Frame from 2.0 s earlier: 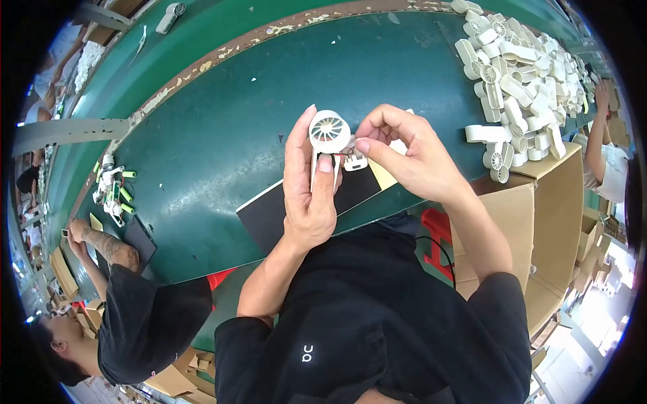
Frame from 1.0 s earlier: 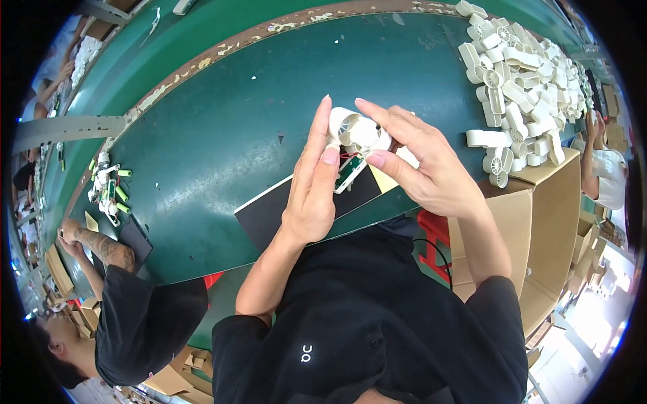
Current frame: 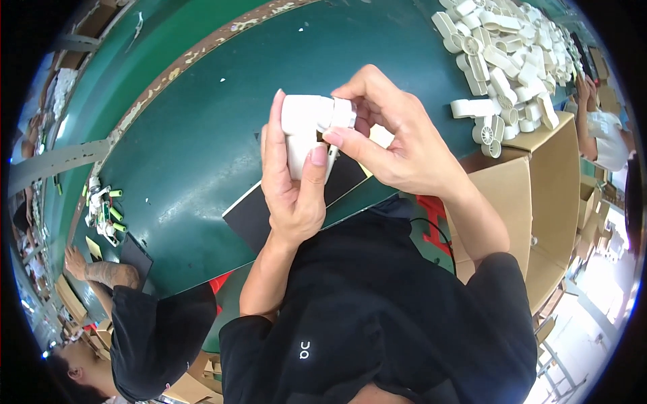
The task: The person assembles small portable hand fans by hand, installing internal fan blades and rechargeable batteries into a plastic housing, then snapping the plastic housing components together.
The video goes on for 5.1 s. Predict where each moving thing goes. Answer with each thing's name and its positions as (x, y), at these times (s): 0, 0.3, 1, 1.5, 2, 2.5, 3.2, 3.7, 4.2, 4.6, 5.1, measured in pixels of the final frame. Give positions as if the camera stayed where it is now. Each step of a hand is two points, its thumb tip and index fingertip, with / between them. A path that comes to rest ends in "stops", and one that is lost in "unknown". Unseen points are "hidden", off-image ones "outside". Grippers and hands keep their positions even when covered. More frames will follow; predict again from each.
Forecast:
white plastic fan housing: (305, 131) (308, 135) (344, 145) (351, 141) (337, 142) (309, 130) (256, 76) outside hidden hidden hidden
fan front panel with blades and circuit board: (338, 129) (338, 134) (361, 152) (362, 152) (338, 145) (310, 140) (256, 77) outside hidden hidden hidden
left hand: (316, 147)/(278, 97) (318, 148)/(280, 94) (353, 162)/(347, 118) (365, 178)/(346, 135) (343, 172)/(349, 139) (312, 163)/(333, 128) (264, 86)/(272, 76) outside/(157, 15) (284, 118)/(277, 94) (180, 194)/(165, 189) (105, 192)/(101, 183)
right hand: (331, 132)/(347, 111) (329, 134)/(345, 114) (337, 99)/(337, 109) (343, 88)/(365, 108) (321, 117)/(347, 95) (367, 89)/(364, 93) (361, 100)/(365, 103) (353, 128)/(359, 121) (359, 158)/(353, 136) stops

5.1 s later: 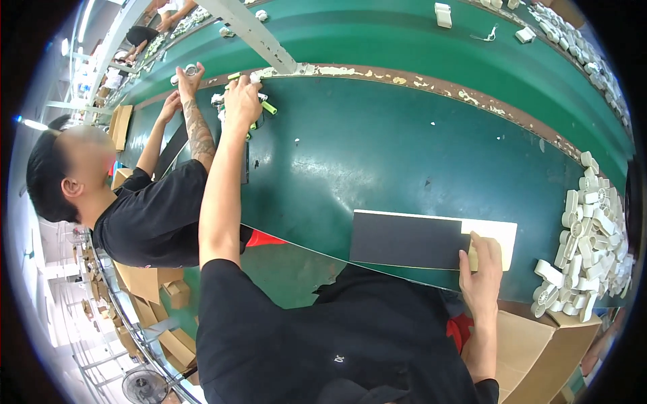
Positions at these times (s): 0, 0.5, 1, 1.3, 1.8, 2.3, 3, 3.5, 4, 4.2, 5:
fan mechanism with green battery: hidden (342, 110) (493, 252) (500, 319) (520, 334) (560, 269) (526, 235) (534, 226) (530, 221) (526, 223) (515, 233)
fan mechanism with green battery: hidden (352, 107) (382, 112) stops
white plastic fan housing: (550, 273) (550, 273) (550, 273) (550, 273) (541, 275) (492, 217) (501, 227) stops
left hand: (255, 95)/(257, 86) (325, 121)/(338, 107) (475, 247)/(491, 253) (503, 283)/(538, 285) (534, 266)/(543, 252) (491, 193)/(502, 215) (495, 214)/(509, 227) (495, 219)/(506, 220) (493, 233)/(504, 204) (492, 230)/(502, 202) (487, 230)/(503, 217)
right hand: (468, 253)/(476, 233) (467, 246)/(475, 226) (499, 273)/(512, 241) (499, 332)/(516, 309) (509, 353)/(534, 329) (548, 290)/(564, 265) (538, 248)/(544, 214) (545, 239)/(551, 207) (542, 236)/(548, 205) (538, 237)/(546, 206) (506, 247)/(513, 229)

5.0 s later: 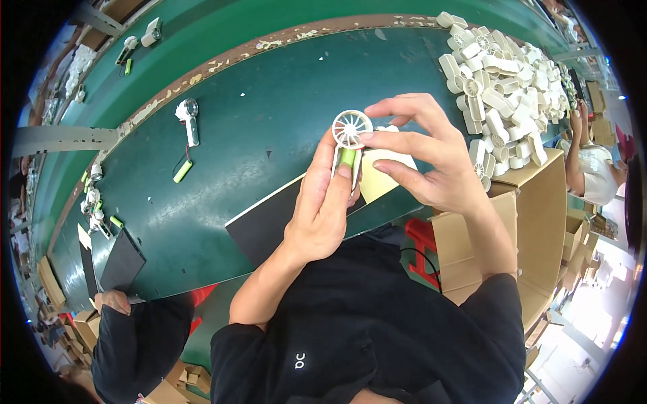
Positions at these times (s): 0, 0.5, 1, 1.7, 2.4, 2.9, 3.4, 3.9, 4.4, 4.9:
fan mechanism with green battery: (382, 141) (396, 163) (339, 133) (342, 153) hidden hidden (299, 153) (315, 155) (333, 157) (353, 159)
white plastic fan housing: (349, 148) (360, 159) (311, 133) (317, 155) (325, 152) (321, 147) (322, 148) (319, 148) (312, 149) (326, 157)
small black foam pad: hidden hidden hidden (347, 178) (334, 172) (328, 173) stops
left hand: (344, 162)/(358, 134) (366, 190)/(360, 132) (312, 151)/(304, 112) (316, 170)/(307, 136) (322, 179)/(308, 132) (325, 173)/(304, 129) (328, 172)/(304, 133) (323, 168)/(300, 129) (317, 169)/(299, 128) (332, 192)/(311, 136)
right hand: (380, 163)/(370, 141) (383, 166)/(383, 158) (374, 178)/(367, 160) (354, 183)/(357, 175) (348, 168)/(352, 166) (338, 162)/(337, 158) (327, 163)/(328, 160) (331, 164)/(328, 162) (323, 161)/(324, 157) (373, 156)/(374, 106)

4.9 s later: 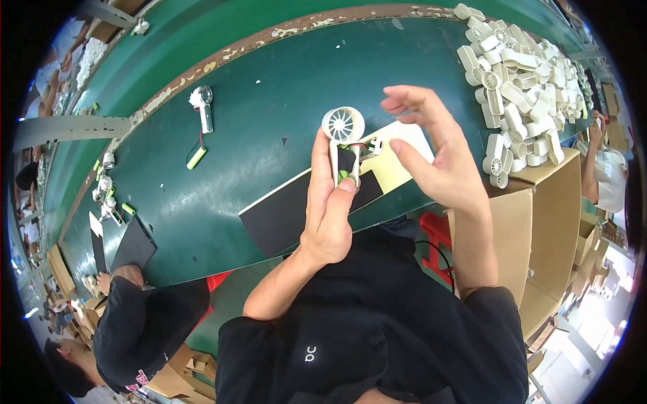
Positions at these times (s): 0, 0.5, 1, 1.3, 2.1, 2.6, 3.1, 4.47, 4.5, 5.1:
fan mechanism with green battery: (371, 147) (374, 157) (375, 163) (379, 162) (381, 162) (374, 145) (372, 155) (379, 142) stops
left hand: (349, 180)/(328, 123) (344, 168)/(342, 137) (345, 165)/(350, 142) (346, 186)/(345, 128) (342, 153)/(356, 135) (329, 159)/(343, 129) (344, 157)/(352, 129) (357, 160)/(337, 112) (357, 161)/(333, 112) (365, 164)/(344, 108)
right hand: (392, 145)/(393, 93) (348, 196)/(353, 114) (348, 193)/(354, 117) (349, 192)/(359, 115) (359, 196)/(368, 109) (394, 137)/(379, 115) (380, 162)/(370, 120) (387, 140)/(384, 103) stops

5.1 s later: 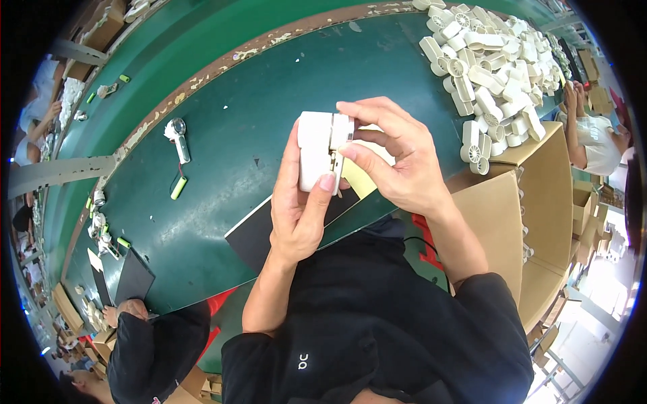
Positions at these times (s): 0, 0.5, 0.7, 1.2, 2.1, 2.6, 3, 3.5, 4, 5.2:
fan mechanism with green battery: (341, 148) (362, 179) (361, 174) (354, 184) (335, 163) (336, 166) (335, 166) (335, 164) (340, 172) (336, 176)
white plastic fan housing: (315, 149) (347, 169) (346, 168) (346, 175) (334, 162) (334, 163) (333, 163) (333, 162) (338, 170) (331, 171)
left hand: (330, 175)/(303, 123) (355, 195)/(349, 154) (360, 199)/(343, 153) (363, 199)/(340, 156) (344, 183)/(341, 155) (344, 183)/(339, 158) (344, 182)/(339, 157) (343, 181)/(338, 156) (349, 187)/(348, 161) (346, 191)/(338, 162)
right hand: (348, 150)/(336, 111) (342, 126)/(331, 140) (345, 118)/(338, 139) (335, 116)/(357, 145) (373, 97)/(320, 123) (364, 100)/(315, 127) (360, 102)/(313, 128) (356, 104)/(312, 131) (343, 118)/(308, 136) (321, 163)/(315, 156)

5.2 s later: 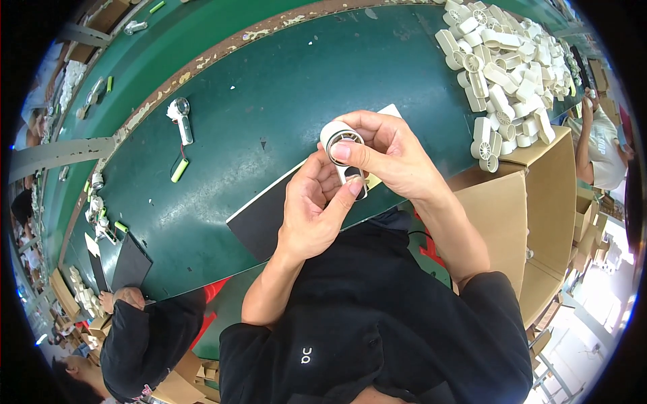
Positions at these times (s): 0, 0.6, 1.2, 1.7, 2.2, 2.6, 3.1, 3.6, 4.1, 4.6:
fan mechanism with green battery: (349, 164) (347, 165) (344, 155) (337, 155) (337, 159) (338, 151) (349, 161) hidden hidden hidden
left hand: (358, 180)/(350, 149) (358, 181)/(351, 149) (354, 175)/(347, 145) (349, 171)/(344, 142) (348, 174)/(345, 144) (350, 169)/(345, 139) (349, 174)/(331, 139) (331, 175)/(319, 149) (328, 178)/(320, 155) (351, 194)/(336, 162)
right hand: (334, 149)/(327, 141) (371, 107)/(333, 119) (384, 95)/(336, 125) (380, 96)/(333, 126) (378, 101)/(333, 130) (378, 95)/(333, 125) (366, 160)/(357, 124) unknown

